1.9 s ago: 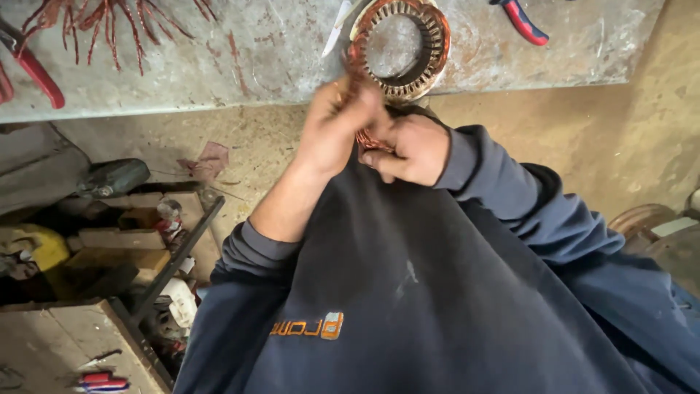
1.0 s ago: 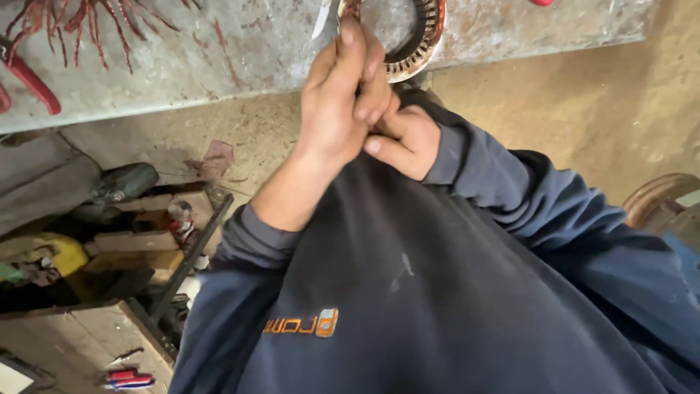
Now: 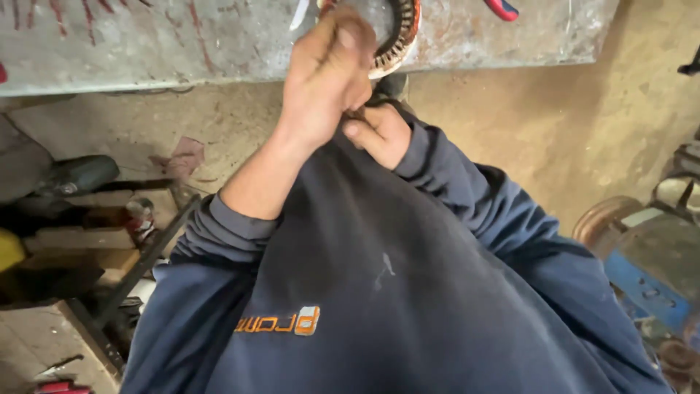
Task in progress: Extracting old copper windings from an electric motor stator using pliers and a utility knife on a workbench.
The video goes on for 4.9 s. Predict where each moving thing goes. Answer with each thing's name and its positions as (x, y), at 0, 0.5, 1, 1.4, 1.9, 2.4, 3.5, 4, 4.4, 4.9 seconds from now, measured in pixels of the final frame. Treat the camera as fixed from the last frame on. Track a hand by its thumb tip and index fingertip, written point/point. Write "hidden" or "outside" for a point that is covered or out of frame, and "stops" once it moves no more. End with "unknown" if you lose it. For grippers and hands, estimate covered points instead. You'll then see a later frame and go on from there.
twisted copper wire bundle: (348, 82) (342, 88) (358, 99) (343, 117) (371, 97) (379, 110) (364, 108) (360, 97) (370, 94) (375, 141)
left hand: (347, 37)/(365, 54) (355, 103)/(365, 62) (380, 111)/(381, 93) (351, 109)/(345, 102) (372, 111)/(361, 93) (361, 115)/(362, 103) (376, 121)/(364, 112) (363, 96)/(372, 69) (352, 128)/(370, 113) (358, 141)/(354, 130)
right hand: (353, 128)/(356, 138) (403, 98)/(397, 69) (391, 72)/(363, 60) (386, 128)/(394, 142) (371, 111)/(394, 69) (400, 95)/(394, 98) (381, 103)/(382, 75) (402, 95)/(405, 128) (409, 125)/(427, 107) (395, 158)/(404, 113)

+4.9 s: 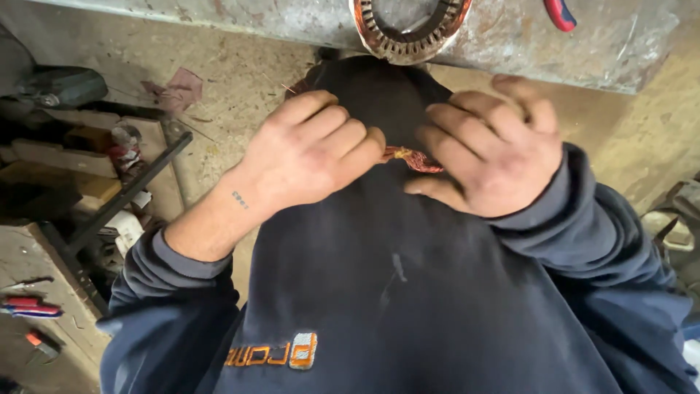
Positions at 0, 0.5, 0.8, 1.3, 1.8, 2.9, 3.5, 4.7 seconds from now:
twisted copper wire bundle: (389, 153) (368, 176) (312, 148) (217, 119) (194, 105) (256, 128) (272, 111) (272, 104)
utility knife: hidden hidden hidden hidden hidden (305, 108) (307, 101) (302, 94)
left hand: (371, 147)/(369, 136) (365, 185)/(362, 166) (304, 162)/(304, 153) (220, 138)/(225, 134) (186, 115)/(202, 102) (251, 147)/(267, 138) (276, 134)/(274, 117) (282, 128)/(277, 108)
right hand: (407, 176)/(428, 130) (386, 195)/(390, 176) (329, 118)/(319, 91) (273, 116)/(262, 84) (222, 82)/(217, 42) (277, 118)/(280, 98) (275, 114)/(271, 94) (270, 109)/(264, 97)

